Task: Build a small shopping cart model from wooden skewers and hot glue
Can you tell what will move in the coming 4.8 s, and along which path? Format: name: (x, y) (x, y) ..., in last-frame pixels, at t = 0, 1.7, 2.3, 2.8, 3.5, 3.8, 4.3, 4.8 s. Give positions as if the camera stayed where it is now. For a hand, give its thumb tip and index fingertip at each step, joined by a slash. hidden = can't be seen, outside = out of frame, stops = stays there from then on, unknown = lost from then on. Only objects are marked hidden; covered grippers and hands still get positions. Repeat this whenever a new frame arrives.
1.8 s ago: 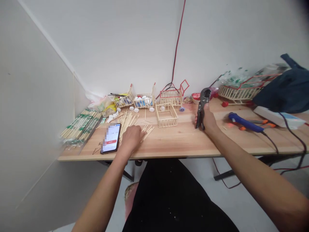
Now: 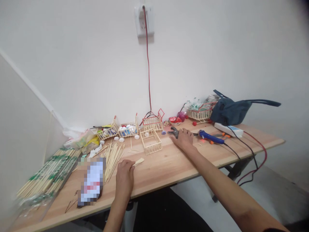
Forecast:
rectangular wooden basket frame: (151, 142) (151, 142) (151, 142) (151, 142) (149, 143) (159, 145) (160, 143) (159, 146)
short wooden skewer piece: hidden hidden (131, 129) (130, 138) (128, 139) (131, 136) (137, 138) (137, 138)
left hand: (133, 166)/(137, 164) (132, 165)/(135, 159) (132, 132)/(134, 131) (133, 138)/(135, 139) (130, 138)/(133, 139) (136, 138)/(137, 137) (143, 140)/(144, 143) (144, 141)/(143, 145)
right hand: (172, 135)/(179, 131) (169, 148)/(173, 163) (166, 135)/(168, 143) (160, 139)/(157, 138) (153, 143)/(153, 145) (164, 133)/(164, 135) (168, 132)/(168, 135) (179, 132)/(174, 142)

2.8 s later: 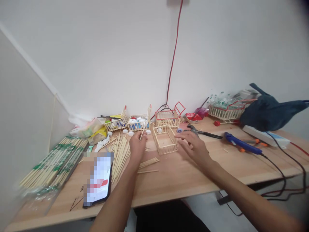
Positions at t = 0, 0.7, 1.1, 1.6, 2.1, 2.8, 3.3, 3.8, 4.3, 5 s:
rectangular wooden basket frame: (165, 140) (166, 143) (180, 147) (180, 144) (179, 148) (180, 153) (180, 150) (178, 144) (175, 145) (178, 149)
short wooden skewer piece: (142, 133) (139, 134) (143, 132) (151, 136) (151, 135) (154, 138) (153, 138) (148, 137) (157, 139) (148, 136)
left hand: (145, 134)/(147, 135) (142, 133)/(144, 135) (149, 134)/(150, 133) (160, 139)/(159, 142) (161, 140)/(159, 144) (165, 141)/(161, 147) (163, 142)/(159, 145) (156, 135)/(155, 143) (163, 142)/(164, 144) (154, 136)/(154, 137)
right hand: (180, 140)/(175, 138) (173, 145)/(172, 147) (192, 135)/(190, 138) (195, 133)/(193, 137) (206, 134)/(197, 144) (177, 141)/(175, 138) (180, 138)/(181, 138) (187, 135)/(189, 136) (184, 135)/(186, 137) (191, 136)/(195, 143)

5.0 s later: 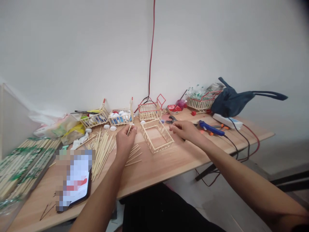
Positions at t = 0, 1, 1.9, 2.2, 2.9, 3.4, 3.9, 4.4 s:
short wooden skewer piece: (129, 129) (152, 127) (162, 125) (159, 125) (162, 126) (158, 121) (146, 114) (150, 116)
left hand: (136, 128)/(136, 130) (154, 128)/(155, 128) (162, 127)/(159, 130) (161, 129)/(161, 133) (160, 128)/(160, 131) (156, 123)/(158, 126) (148, 119)/(149, 118) (152, 120)/(152, 122)
right hand: (171, 126)/(174, 132) (167, 120)/(165, 127) (165, 125)/(161, 129) (165, 125)/(161, 129) (163, 128)/(160, 128) stops

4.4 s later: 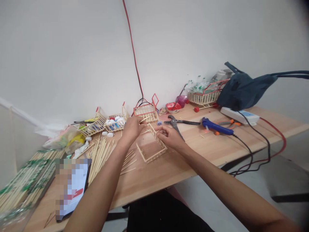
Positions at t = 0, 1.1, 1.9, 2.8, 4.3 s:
short wooden skewer piece: (143, 121) (138, 117) (131, 120) (145, 120) (135, 209)
left hand: (145, 124)/(145, 126) (142, 118)/(141, 126) (134, 124)/(132, 133) (149, 122)/(147, 130) (132, 217)/(141, 216)
right hand: (157, 134)/(155, 131) (157, 134)/(155, 131) (157, 134)/(156, 131) (157, 134)/(155, 131) (145, 216)/(154, 223)

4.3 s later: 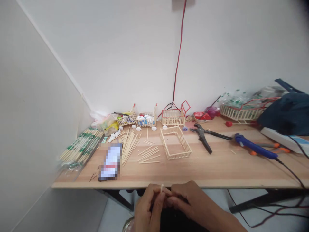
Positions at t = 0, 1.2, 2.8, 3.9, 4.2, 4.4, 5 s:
blue hot glue gun: (254, 147) (254, 147) (234, 129) (198, 139) (206, 140) (201, 140) (192, 140)
short wooden skewer piece: (162, 189) (171, 185) (146, 140) (163, 133) (157, 132) (162, 135) (163, 136)
left hand: (163, 191)/(168, 195) (173, 189)/(174, 193) (148, 137)/(151, 138) (164, 136)/(164, 141) (160, 131)/(160, 136) (165, 136)/(167, 140) (166, 137)/(168, 141)
right hand: (168, 198)/(175, 209) (206, 173)/(203, 188) (234, 126)/(227, 129) (194, 145)/(191, 149) (200, 146)/(197, 147) (195, 148)/(192, 151) (186, 146)/(187, 153)

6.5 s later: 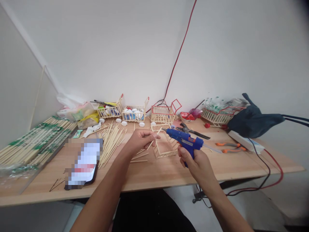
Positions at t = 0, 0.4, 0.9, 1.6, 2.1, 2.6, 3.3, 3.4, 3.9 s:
right hand: (180, 147)/(180, 155) (180, 146)/(181, 155) (180, 147)/(183, 159) stops

